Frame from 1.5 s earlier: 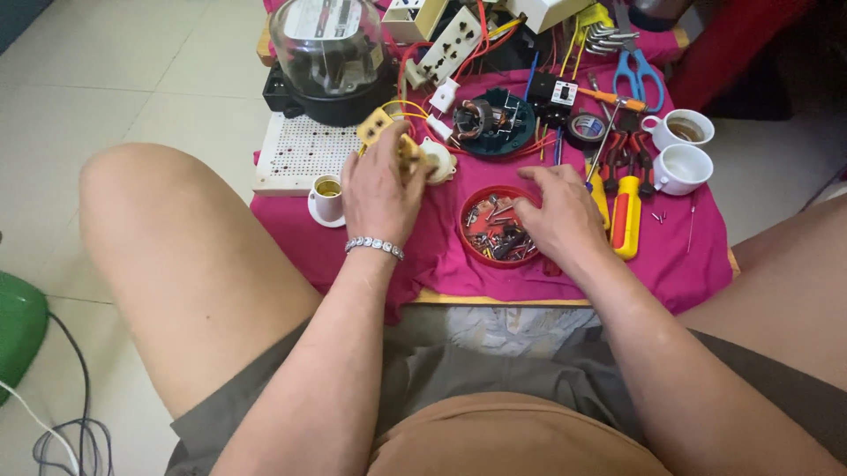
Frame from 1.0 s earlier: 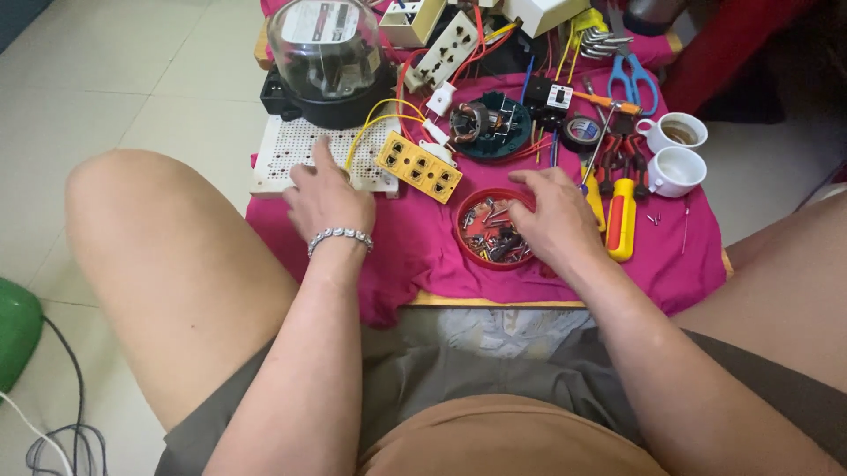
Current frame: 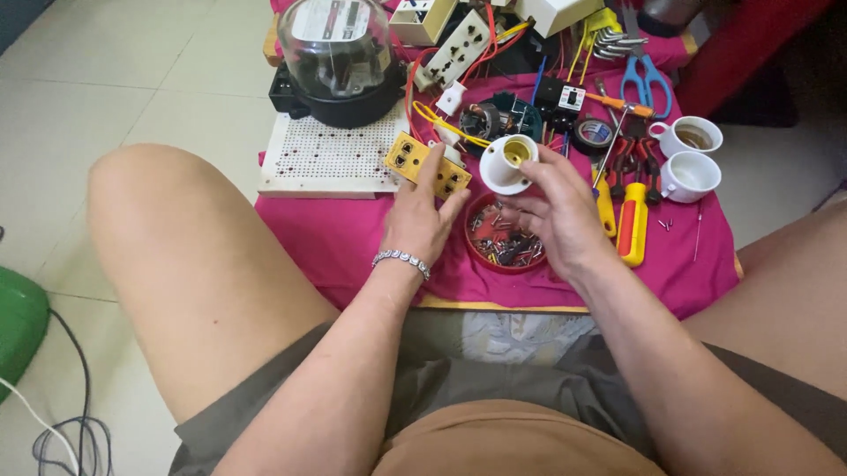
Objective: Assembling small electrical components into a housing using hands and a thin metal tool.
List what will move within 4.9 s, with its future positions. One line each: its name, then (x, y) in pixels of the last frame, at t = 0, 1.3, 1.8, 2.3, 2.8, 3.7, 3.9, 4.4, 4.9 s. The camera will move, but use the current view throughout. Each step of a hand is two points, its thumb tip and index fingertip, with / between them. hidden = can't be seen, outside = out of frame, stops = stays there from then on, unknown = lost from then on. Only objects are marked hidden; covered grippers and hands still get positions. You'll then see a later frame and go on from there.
yellow socket strip: (427, 165) (387, 113) (400, 125) (415, 121) (435, 123) (460, 131) stops
white lamp holder with yellow wires: (510, 163) (526, 150) (528, 150) (530, 151) (536, 151) (543, 150) stops
cream round plastic housing: (453, 156) (453, 156) (453, 156) (472, 172) (472, 170) (331, 135) (336, 149) (329, 128) (344, 133)
left hand: (469, 190)/(442, 146) (408, 152)/(420, 140) (447, 156)/(411, 164) (478, 182)/(433, 163) (480, 188)/(450, 159) (327, 134)/(308, 138) (331, 144)/(297, 138) (331, 124)/(319, 133) (389, 143)/(387, 121)
right hand: (524, 161)/(527, 146) (538, 147)/(546, 139) (544, 155)/(540, 140) (543, 154)/(539, 139) (546, 148)/(554, 142) (554, 146)/(563, 144) stops

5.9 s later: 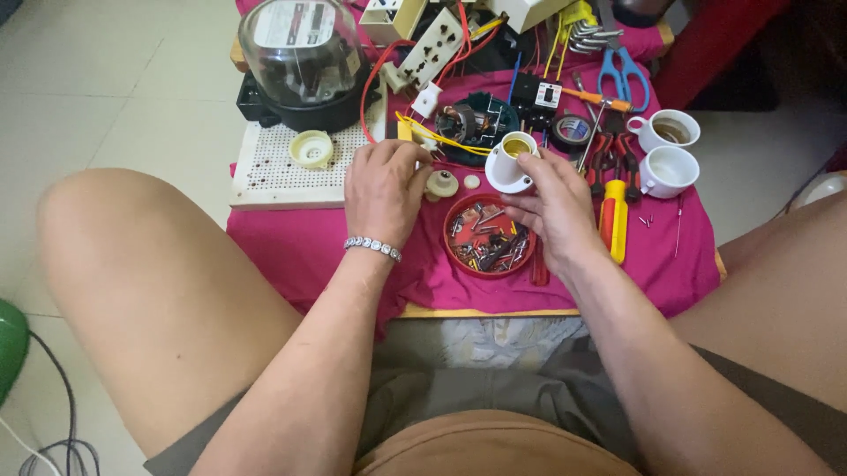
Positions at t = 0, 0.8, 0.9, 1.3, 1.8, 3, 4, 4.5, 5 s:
cream round plastic housing: (311, 149) (311, 149) (317, 151) (339, 157) (365, 164) (361, 226) (291, 155) (280, 153) (280, 153)
cream round cover plate: hidden (353, 147) (312, 143) (314, 147) (331, 146) hidden hidden hidden hidden
small white rotor wheel: (442, 185) (442, 185) (442, 185) (442, 185) (442, 185) (442, 185) (442, 185) (424, 162) (406, 139)
left hand: (429, 171)/(428, 164) (333, 153)/(325, 146) (299, 148)/(286, 149) (299, 150)/(283, 144) (355, 149)/(311, 137) (355, 233)/(325, 199) (292, 160)/(258, 131) (443, 193)/(457, 174) (411, 148)/(399, 130)
right hand: (522, 154)/(532, 152) (541, 147)/(538, 150) (538, 148)/(534, 151) stops

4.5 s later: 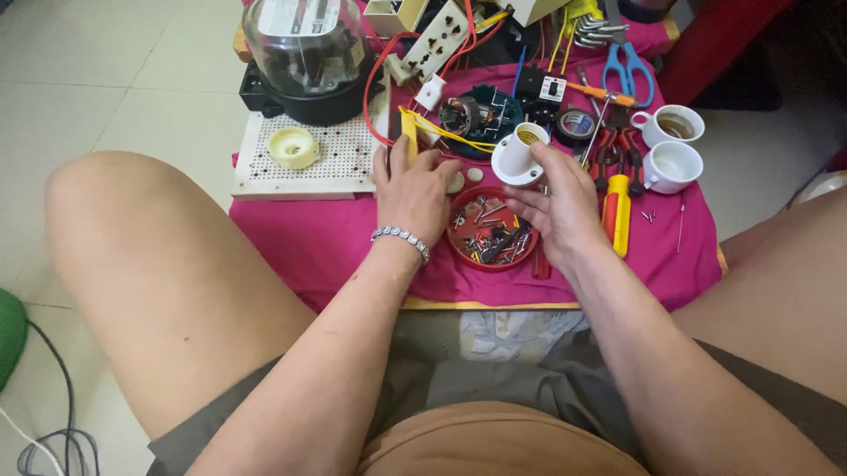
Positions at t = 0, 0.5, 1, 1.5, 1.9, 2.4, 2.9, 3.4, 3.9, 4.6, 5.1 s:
small white rotor wheel: (428, 157) (407, 131) (335, 131) stops
small cream gear: (475, 175) (475, 175) (475, 175) (475, 175) (475, 175) (475, 176) hidden hidden hidden (348, 142) (343, 146)
left hand: (443, 187)/(457, 168) (412, 141)/(400, 122) (348, 140)/(324, 128) (462, 189)/(480, 172) (445, 207)/(444, 186) (467, 184)/(489, 167) (449, 171)/(454, 156) (441, 196)/(439, 194) (439, 186)/(440, 182) (358, 152)/(357, 132) (352, 155)/(355, 139)

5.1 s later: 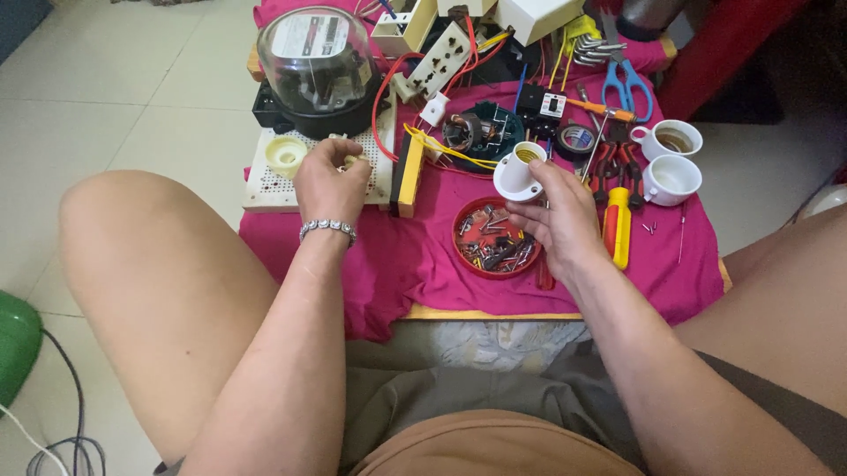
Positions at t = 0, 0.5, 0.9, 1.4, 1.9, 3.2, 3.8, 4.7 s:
small white rotor wheel: (343, 144) (343, 144) (343, 144) (343, 144) (343, 144) (355, 151) (337, 155) (316, 157)
small cream gear: (351, 161) (315, 160) (344, 165) (344, 165) (344, 165) hidden hidden hidden
left hand: (360, 169)/(362, 154) (322, 169)/(327, 152) (328, 181)/(333, 151) (318, 183)/(326, 162) (339, 180)/(351, 174) (365, 181)/(359, 150) (354, 179)/(344, 153) (354, 183)/(337, 159)

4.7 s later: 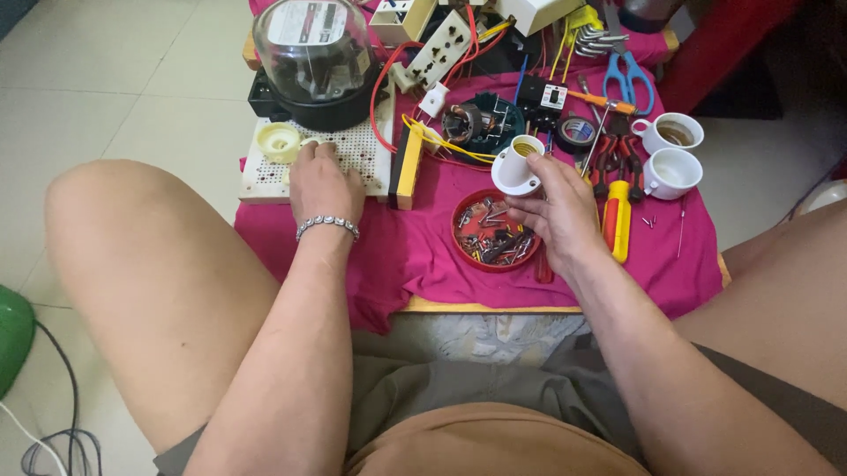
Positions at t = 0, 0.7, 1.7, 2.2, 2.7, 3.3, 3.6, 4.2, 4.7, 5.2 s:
white lamp holder with yellow wires: (519, 165) (519, 163) (468, 168) (410, 149) (359, 145) (339, 143) (356, 145) (353, 156) (363, 162) (363, 163)
long red-handled screwdriver: (544, 258) (544, 258) (544, 258) (544, 258) (543, 219) (554, 209) (524, 180) (443, 239) stops
left hand: (350, 174)/(332, 149) (346, 178)/(324, 144) (483, 213)/(448, 155) (441, 165)/(413, 162) (377, 139)/(349, 152) (352, 133)/(335, 150) (336, 126)/(357, 136) (311, 132)/(355, 137) (329, 144)/(359, 143) (329, 143)/(361, 142)
right hand: (531, 155)/(536, 156) (531, 152)/(535, 155) (496, 150)/(478, 159) (479, 174)/(476, 160) (559, 216)/(557, 219) (554, 199)/(562, 211) (532, 179)/(518, 187) (476, 272)/(458, 236) (466, 266)/(450, 232) (461, 264)/(449, 236)

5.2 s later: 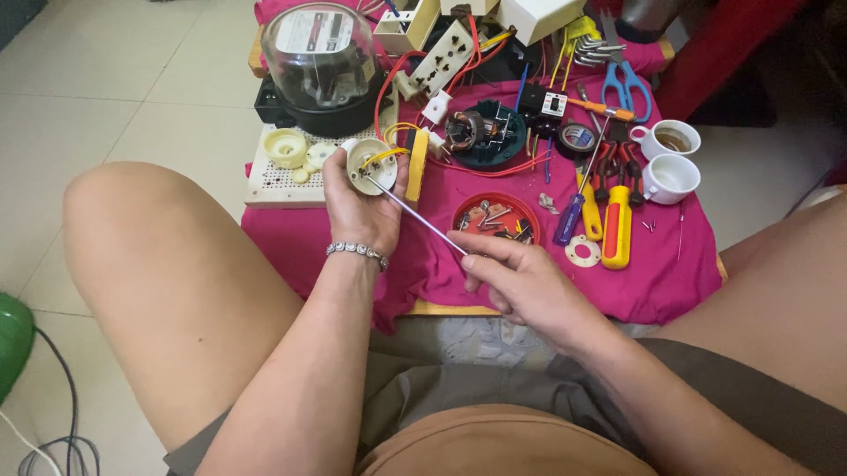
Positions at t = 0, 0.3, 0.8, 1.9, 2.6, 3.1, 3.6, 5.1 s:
left hand: (336, 146)/(367, 145) (339, 145)/(371, 145) (350, 137)/(382, 141) (350, 131)/(359, 137) (342, 135)/(342, 138) (344, 135)/(335, 139) stops
right hand: (468, 263)/(455, 236) (473, 254)/(455, 233) (475, 259)/(445, 250) (473, 273)/(463, 237) (483, 264)/(469, 254) (486, 254)/(477, 238) (483, 263)/(479, 235) (484, 262)/(481, 242)

